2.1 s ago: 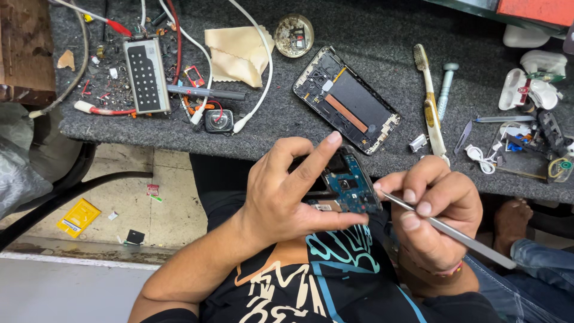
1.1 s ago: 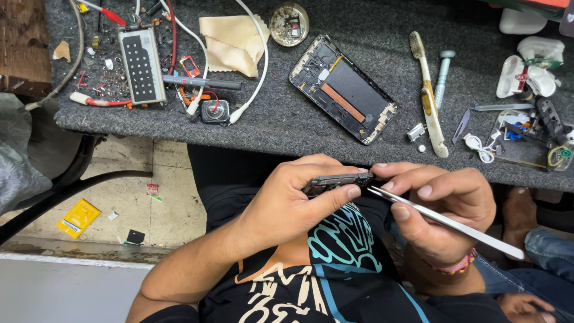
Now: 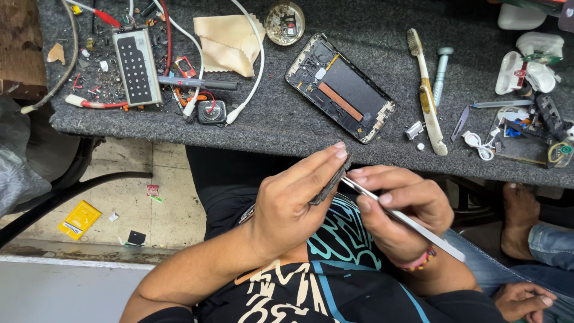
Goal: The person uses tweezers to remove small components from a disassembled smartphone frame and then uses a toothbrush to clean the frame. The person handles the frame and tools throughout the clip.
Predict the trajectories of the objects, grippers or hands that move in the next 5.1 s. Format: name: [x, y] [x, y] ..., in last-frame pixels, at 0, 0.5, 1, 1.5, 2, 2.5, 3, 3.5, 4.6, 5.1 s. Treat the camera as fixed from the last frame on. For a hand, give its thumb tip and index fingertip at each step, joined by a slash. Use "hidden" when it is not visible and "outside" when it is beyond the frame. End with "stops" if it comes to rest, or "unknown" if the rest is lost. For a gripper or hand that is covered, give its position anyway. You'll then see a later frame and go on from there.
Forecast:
smartphone frame: [329, 182] [326, 183] [326, 183] [326, 183] [323, 180] [321, 178] [327, 194] [329, 195] [272, 261] [369, 223]
metal tweezers: [404, 218] [385, 221] [402, 205] [398, 213] [392, 213] [404, 205] [423, 223] [414, 239] [343, 292] [481, 300]
left hand: [335, 183]/[344, 152] [332, 181]/[339, 152] [333, 181]/[339, 153] [330, 184]/[339, 153] [331, 177]/[337, 150] [330, 171]/[335, 147] [330, 207]/[345, 171] [326, 213]/[350, 171] [292, 271]/[291, 259] [396, 237]/[364, 133]
right hand: [362, 199]/[388, 196] [350, 200]/[373, 203] [368, 186]/[388, 184] [363, 192]/[384, 193] [355, 188]/[377, 191] [375, 178]/[391, 177] [392, 198]/[410, 196] [371, 212]/[397, 212] [307, 285]/[309, 273] [410, 226]/[402, 195]

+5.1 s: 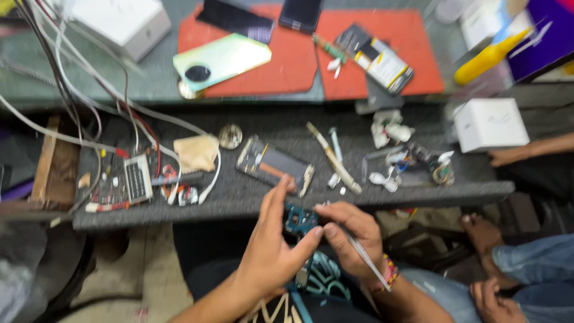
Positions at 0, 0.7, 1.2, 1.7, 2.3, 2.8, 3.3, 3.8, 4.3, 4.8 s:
smartphone frame: [300, 229] [303, 243] [305, 245] [305, 243] [299, 242] [296, 247] [310, 261] [316, 267] [313, 264] [308, 240]
metal tweezers: [366, 257] [388, 251] [378, 236] [395, 218] [374, 127] [386, 143] stops
yellow and white toothbrush: [333, 158] [333, 158] [333, 158] [333, 158] [353, 138] [369, 188] [371, 219] [369, 223] [403, 207] [329, 226]
left hand: [316, 234]/[281, 178] [277, 207]/[331, 173] [282, 214]/[337, 184] [284, 208]/[333, 184] [278, 187]/[325, 178] [279, 192]/[326, 183] [300, 208]/[345, 200] [304, 214]/[350, 205] [301, 215]/[346, 198] [272, 225]/[298, 173]
right hand: [328, 228]/[320, 212] [358, 237]/[369, 238] [346, 226]/[361, 219] [379, 206]/[374, 213] [356, 151]/[364, 138] [372, 199]/[368, 179] [371, 222]/[358, 205] [372, 224]/[364, 209] [406, 215]/[406, 201] [336, 238]/[333, 218]

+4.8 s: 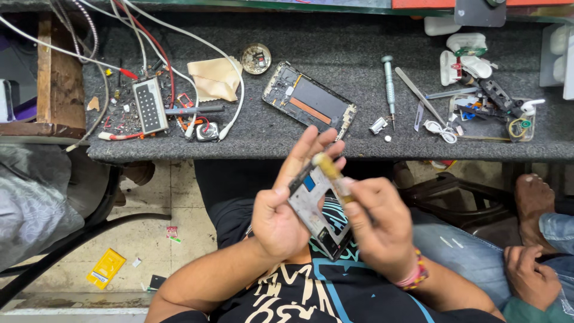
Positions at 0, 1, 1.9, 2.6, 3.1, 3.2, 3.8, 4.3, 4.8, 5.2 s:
smartphone frame: [321, 206] [314, 212] [318, 210] [327, 209] [337, 214] [339, 217] [334, 210] [320, 198] [312, 188] [312, 187]
yellow and white toothbrush: [345, 191] [323, 208] [331, 215] [354, 198] [363, 174] [385, 164] [462, 146] [433, 127] [413, 105] [413, 105]
left hand: [281, 188]/[313, 129] [285, 199]/[310, 134] [288, 197]/[320, 136] [279, 156]/[331, 132] [307, 152]/[360, 147] [312, 154]/[363, 149] [303, 147]/[354, 141] [286, 133]/[340, 135] [284, 126]/[335, 134] [285, 132]/[332, 137]
right hand: [352, 204]/[349, 182] [330, 213]/[329, 195] [335, 223]/[334, 205] [366, 207]/[348, 191] [384, 178]/[362, 169] [387, 171]/[365, 163] [460, 147]/[458, 132] [433, 135]/[437, 124] [386, 118]/[393, 105] [414, 98]/[421, 90]

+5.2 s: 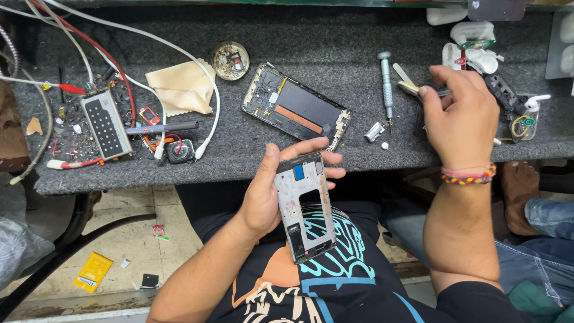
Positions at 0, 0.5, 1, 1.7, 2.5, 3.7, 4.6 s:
metal tweezers: [405, 78] [417, 100] [412, 86] [395, 118] [374, 158] [371, 163] [368, 169]
yellow and white toothbrush: [422, 94] [422, 94] [412, 103] [397, 115] [398, 132] stops
left hand: [268, 142]/[326, 141] [307, 171]/[331, 142] [309, 174]/[333, 143] [307, 176]/[331, 143] [312, 177]/[330, 144] stops
right hand: [423, 87]/[432, 76] [408, 98]/[413, 91] [416, 93]/[418, 83] [505, 101]/[517, 97] [359, 161]/[373, 146] [352, 165]/[363, 155] [348, 172]/[356, 163]

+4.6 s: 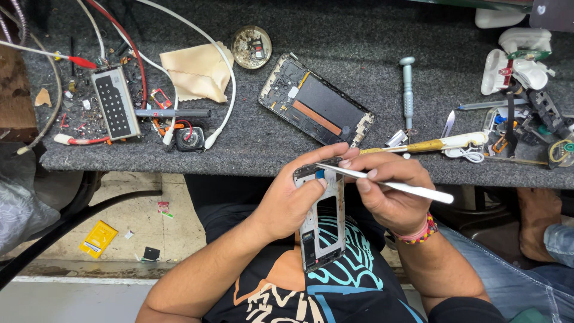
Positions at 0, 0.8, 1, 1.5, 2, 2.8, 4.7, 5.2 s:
right hand: [362, 179]/[372, 172] [365, 176]/[378, 169] [364, 178]/[380, 172] [367, 172]/[379, 164] stops

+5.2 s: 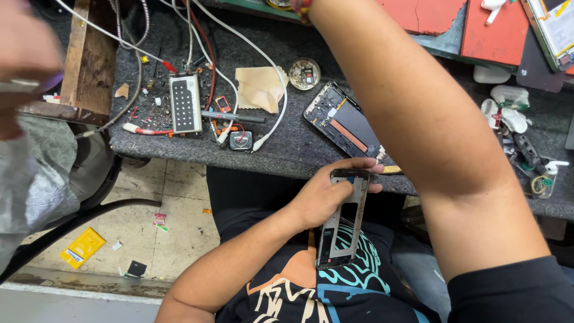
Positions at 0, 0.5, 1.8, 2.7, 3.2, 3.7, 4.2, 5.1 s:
metal tweezers: hidden hidden [408, 201] [401, 201] [397, 202] [413, 196] [412, 197] [413, 174]

